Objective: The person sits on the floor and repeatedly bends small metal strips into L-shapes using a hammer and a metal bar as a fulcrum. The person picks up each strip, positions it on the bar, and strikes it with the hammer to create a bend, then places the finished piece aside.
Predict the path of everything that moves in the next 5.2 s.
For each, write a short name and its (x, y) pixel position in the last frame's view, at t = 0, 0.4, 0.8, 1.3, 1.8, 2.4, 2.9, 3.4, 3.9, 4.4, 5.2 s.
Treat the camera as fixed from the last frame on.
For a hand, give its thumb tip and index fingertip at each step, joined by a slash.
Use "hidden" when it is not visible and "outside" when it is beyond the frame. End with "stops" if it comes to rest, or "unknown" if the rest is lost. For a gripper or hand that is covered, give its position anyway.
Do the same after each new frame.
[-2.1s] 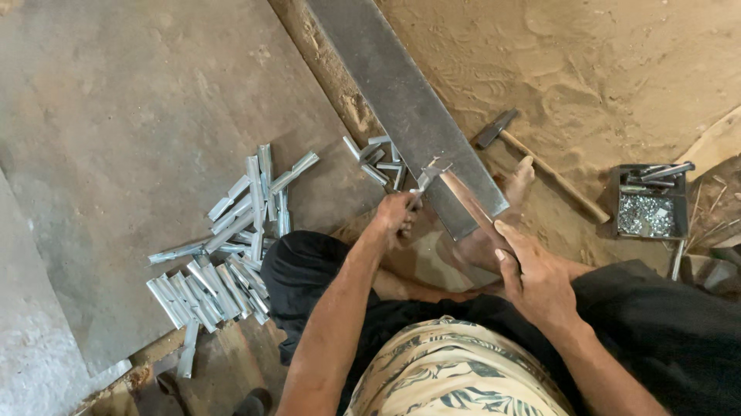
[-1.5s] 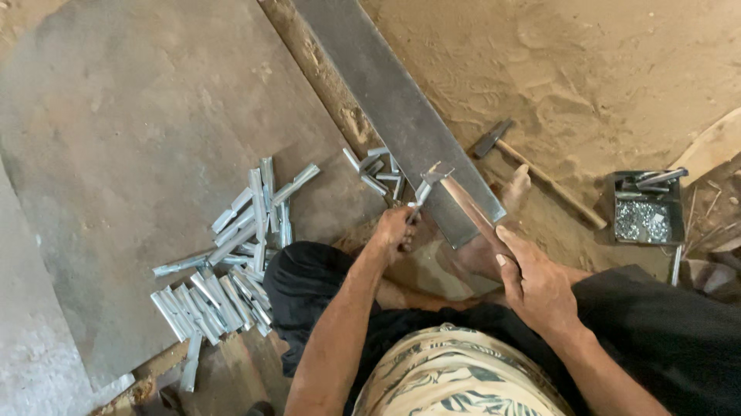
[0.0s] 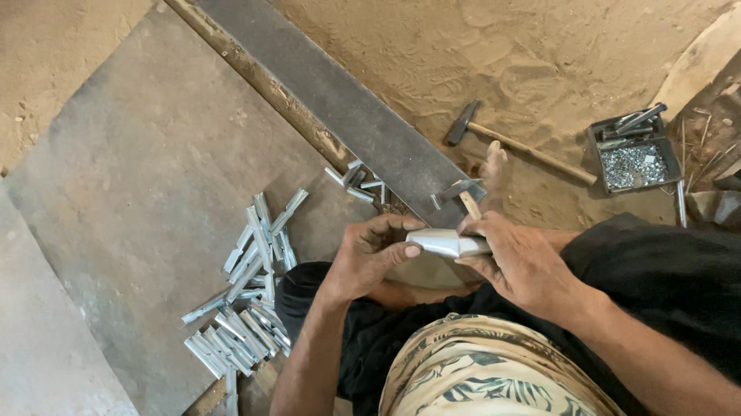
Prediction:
hammer with pale wooden handle: (472, 209) (472, 209) (482, 217) (449, 188) (461, 199) (474, 209) (474, 209) (474, 209) (463, 196) (472, 219) (447, 186)
small notched silver metal strip: (449, 243) (433, 261) (408, 179) (415, 179) (412, 179) (451, 240) (448, 241) (434, 222) (414, 199) (352, 183) hidden
small notched silver metal strip: (288, 211) (288, 211) (288, 211) (288, 211) (288, 211) (288, 211) (288, 211) (288, 211) (288, 211) (285, 211) (404, 190)
left hand: (420, 251)/(425, 229) (410, 286)/(437, 225) (420, 209)/(384, 155) (420, 213)/(392, 151) (413, 212)/(392, 152) (443, 249)/(456, 242) (445, 254)/(446, 251) (427, 229)/(426, 224) (407, 204)/(407, 209) (324, 196)/(315, 191) (387, 203)/(382, 198)
right hand: (464, 265)/(467, 233) (438, 269)/(432, 228) (494, 241)/(503, 220) (475, 217)/(461, 184) (479, 225)/(474, 200) (466, 251)/(463, 233) (458, 257)/(461, 238) (453, 238)/(463, 223) (484, 228)/(482, 196) (486, 237)/(479, 217) (495, 228)/(491, 198)

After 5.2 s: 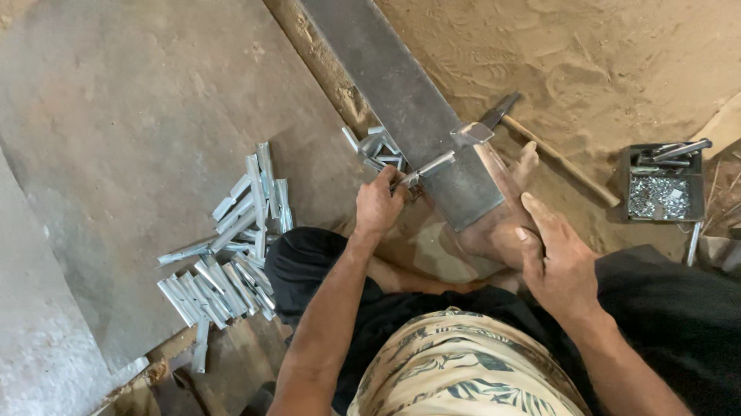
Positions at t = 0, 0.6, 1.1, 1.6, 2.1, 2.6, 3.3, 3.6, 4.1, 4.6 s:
hammer with pale wooden handle: (504, 181) (470, 191) (464, 196) (475, 191) (549, 221) (549, 221) (549, 221) (504, 218) (482, 161) (471, 187)
small notched silver metal strip: (424, 171) (421, 177) (418, 191) (418, 192) (467, 260) (485, 245) (461, 249) (432, 146) (436, 148) (439, 144)
left hand: (404, 181)/(401, 176) (410, 187)/(403, 172) (418, 183)/(420, 199) (413, 191)/(417, 209) (460, 279)/(460, 250) (461, 260)/(468, 213) (448, 259)/(465, 209) (440, 173)/(412, 128) (444, 180)/(404, 131) (442, 180)/(411, 124)
right hand: (523, 233)/(528, 201) (504, 233)/(500, 199) (496, 236)/(492, 205) (503, 232)/(507, 201) (477, 279)/(488, 261) (494, 267)/(501, 240) (474, 258)/(480, 208) (499, 249)/(517, 226) (497, 196)/(496, 156) (489, 221)/(480, 185)

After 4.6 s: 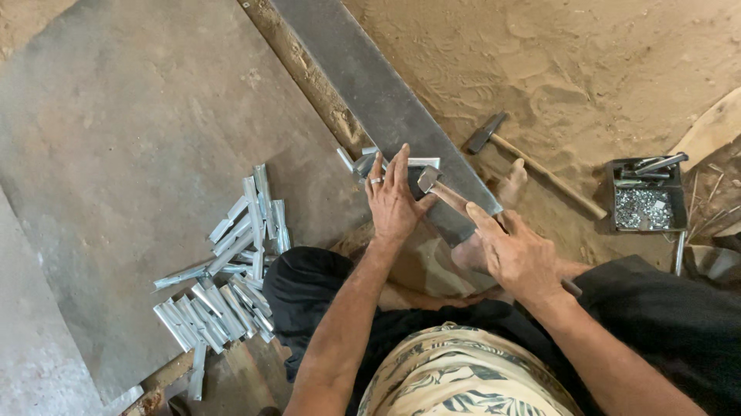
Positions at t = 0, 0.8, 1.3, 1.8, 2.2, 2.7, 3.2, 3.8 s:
hammer with pale wooden handle: (462, 206) (491, 222) (491, 221) (503, 214) (478, 210) (469, 209) (460, 217) (467, 214)
small notched silver metal strip: (431, 163) (343, 170) stops
small notched silver metal strip: (254, 209) (254, 209) (237, 189) (397, 188) (417, 193) (415, 196) (411, 209) (414, 208)
left hand: (434, 198)/(403, 145) (290, 183)/(269, 166) (229, 201)/(227, 198) (373, 202)/(371, 195) (404, 201)/(403, 194) (408, 204)/(404, 199) (409, 206)/(415, 217) (411, 208)/(416, 218)
right hand: (482, 236)/(471, 202) (506, 241)/(501, 229) (504, 241)/(497, 229) (522, 258)/(528, 233) (509, 254)/(503, 220) (508, 253)/(501, 217) (494, 256)/(490, 227) (495, 253)/(492, 223)

